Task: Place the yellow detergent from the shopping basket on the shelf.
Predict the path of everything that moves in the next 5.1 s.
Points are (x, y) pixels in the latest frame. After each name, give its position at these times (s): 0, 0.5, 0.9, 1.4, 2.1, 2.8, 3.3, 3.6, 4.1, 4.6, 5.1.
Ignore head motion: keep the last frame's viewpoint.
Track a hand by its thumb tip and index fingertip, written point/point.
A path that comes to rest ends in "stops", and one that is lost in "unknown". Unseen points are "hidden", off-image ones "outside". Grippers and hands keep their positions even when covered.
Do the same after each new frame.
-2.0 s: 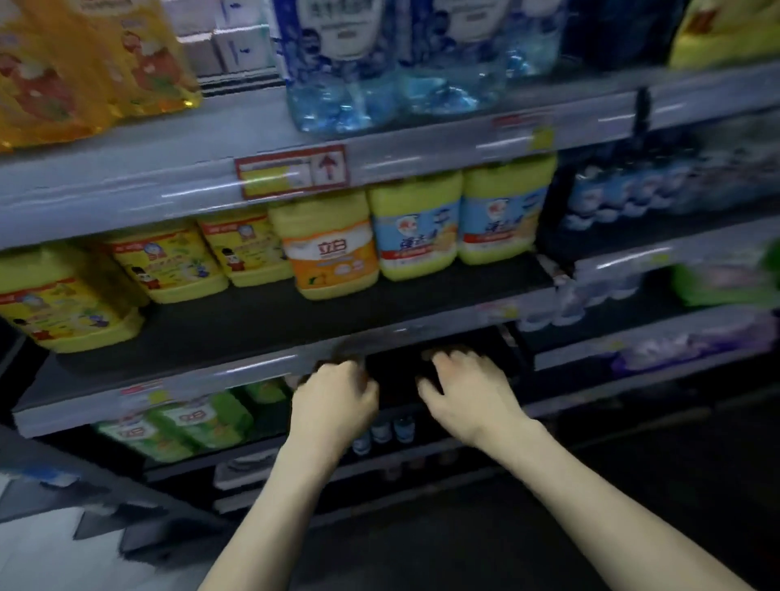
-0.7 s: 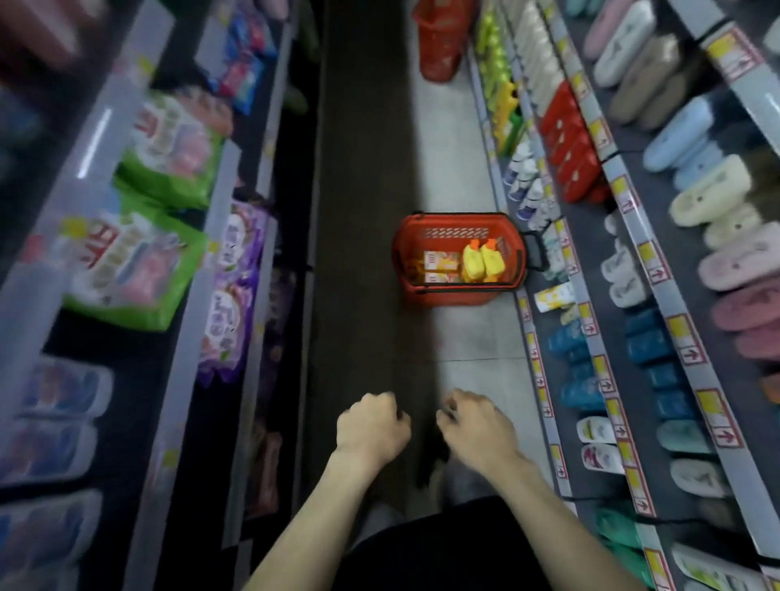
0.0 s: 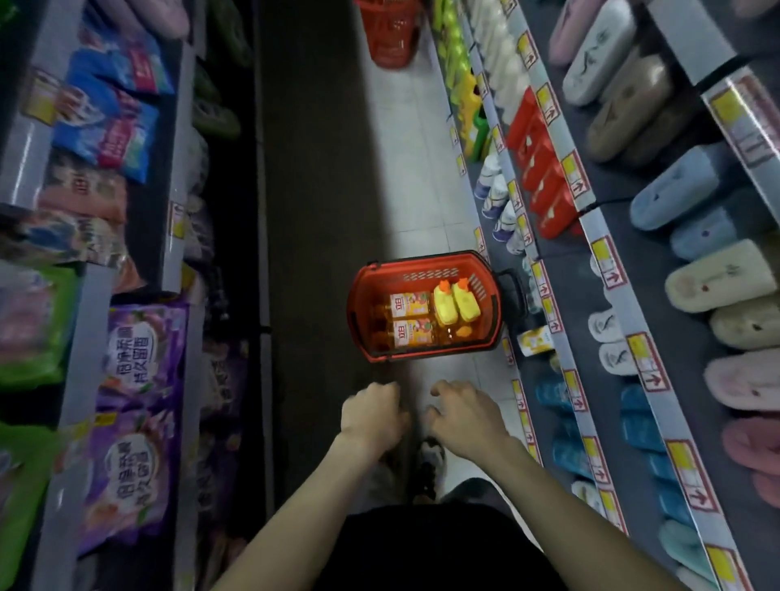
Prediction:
orange pump bottle of dish soap: (456, 334) (456, 334) (456, 334) (456, 334) (454, 331) (461, 321) (451, 284) (431, 243) (399, 116) (379, 37) (320, 19)
left hand: (405, 407)/(398, 402) (387, 321)/(384, 325) (397, 311)/(396, 314) (442, 332)/(440, 337) (457, 340)/(457, 336) (465, 323)/(467, 329) (458, 285)/(459, 296) (428, 255)/(426, 223) (422, 146)/(408, 106) (396, 54)/(380, 10) outside
right hand: (431, 404)/(435, 389) (404, 325)/(412, 323) (428, 309)/(434, 308) (458, 321)/(459, 317) (457, 330)/(457, 328) (464, 328)/(468, 327) (456, 281)/(459, 280) (436, 234)/(436, 222) (377, 51)/(389, 32) outside outside

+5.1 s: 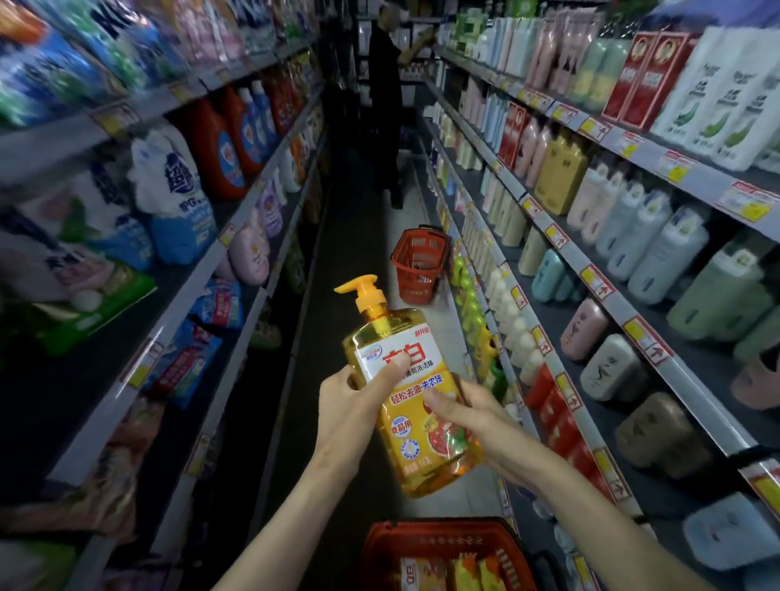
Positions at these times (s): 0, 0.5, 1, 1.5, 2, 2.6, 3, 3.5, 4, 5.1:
orange pump bottle of dish soap: (411, 400) (367, 449) outside hidden hidden hidden hidden hidden hidden hidden
left hand: (403, 369)/(403, 363) (342, 410)/(337, 406) outside unknown
right hand: (418, 393)/(413, 383) (368, 449)/(355, 431) outside unknown

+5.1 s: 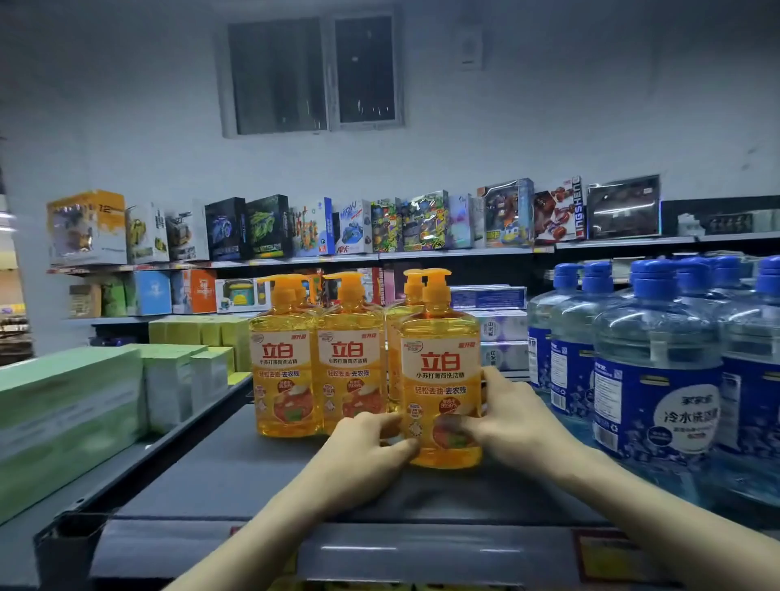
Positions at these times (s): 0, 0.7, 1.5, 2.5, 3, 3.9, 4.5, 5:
orange pump bottle of dish soap: (441, 385) (418, 369) (411, 367) (552, 398) hidden hidden hidden hidden
left hand: (418, 433)/(422, 414) (397, 424)/(401, 411) (399, 424)/(397, 407) outside outside unknown
right hand: (433, 420)/(452, 386) (424, 398)/(440, 382) (417, 401)/(437, 384) outside unknown

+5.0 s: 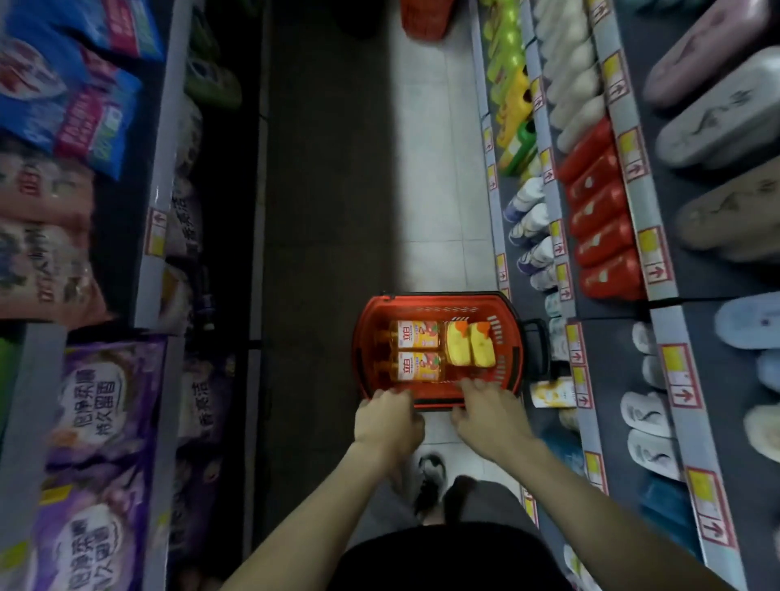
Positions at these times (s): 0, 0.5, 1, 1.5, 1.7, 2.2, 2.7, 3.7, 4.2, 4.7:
yellow detergent jug with orange pump: (458, 344) (458, 344) (458, 344) (456, 341) (457, 342) (468, 348) (487, 336) (564, 226) (442, 120) (240, 147)
left hand: (416, 412)/(411, 403) (424, 364)/(419, 362) (453, 366)/(449, 367) (463, 369)/(457, 355) (464, 367)/(457, 354) (469, 368)/(471, 364) (480, 363)/(498, 356) (536, 259)/(538, 185) (437, 84)/(409, 57) (113, 96)/(119, 86)
right hand: (455, 404)/(461, 390) (462, 360)/(463, 352) (472, 359)/(474, 352) (459, 347)/(461, 352) (457, 346)/(461, 352) (471, 352)/(473, 358) (490, 348)/(500, 351) (611, 50)/(744, 136) (507, 106)/(518, 29) (271, 128)/(254, 92)

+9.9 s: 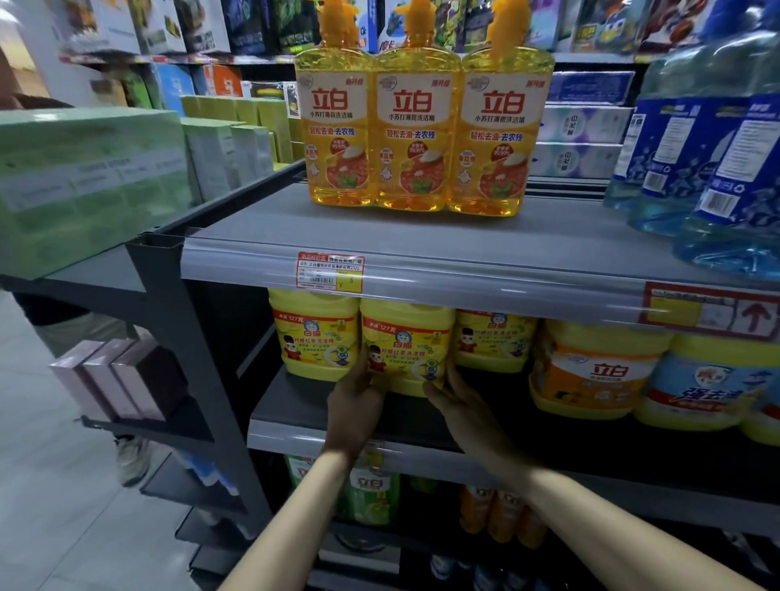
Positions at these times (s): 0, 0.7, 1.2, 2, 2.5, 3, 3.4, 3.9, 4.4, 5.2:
yellow detergent jug with orange pump: (406, 341) (402, 335) (409, 338) (572, 392) hidden hidden hidden hidden hidden hidden
left hand: (388, 373)/(375, 338) (377, 382)/(366, 346) (393, 394)/(378, 355) outside outside outside unknown
right hand: (421, 379)/(441, 347) (413, 388)/(437, 343) (416, 396)/(443, 342) outside outside unknown

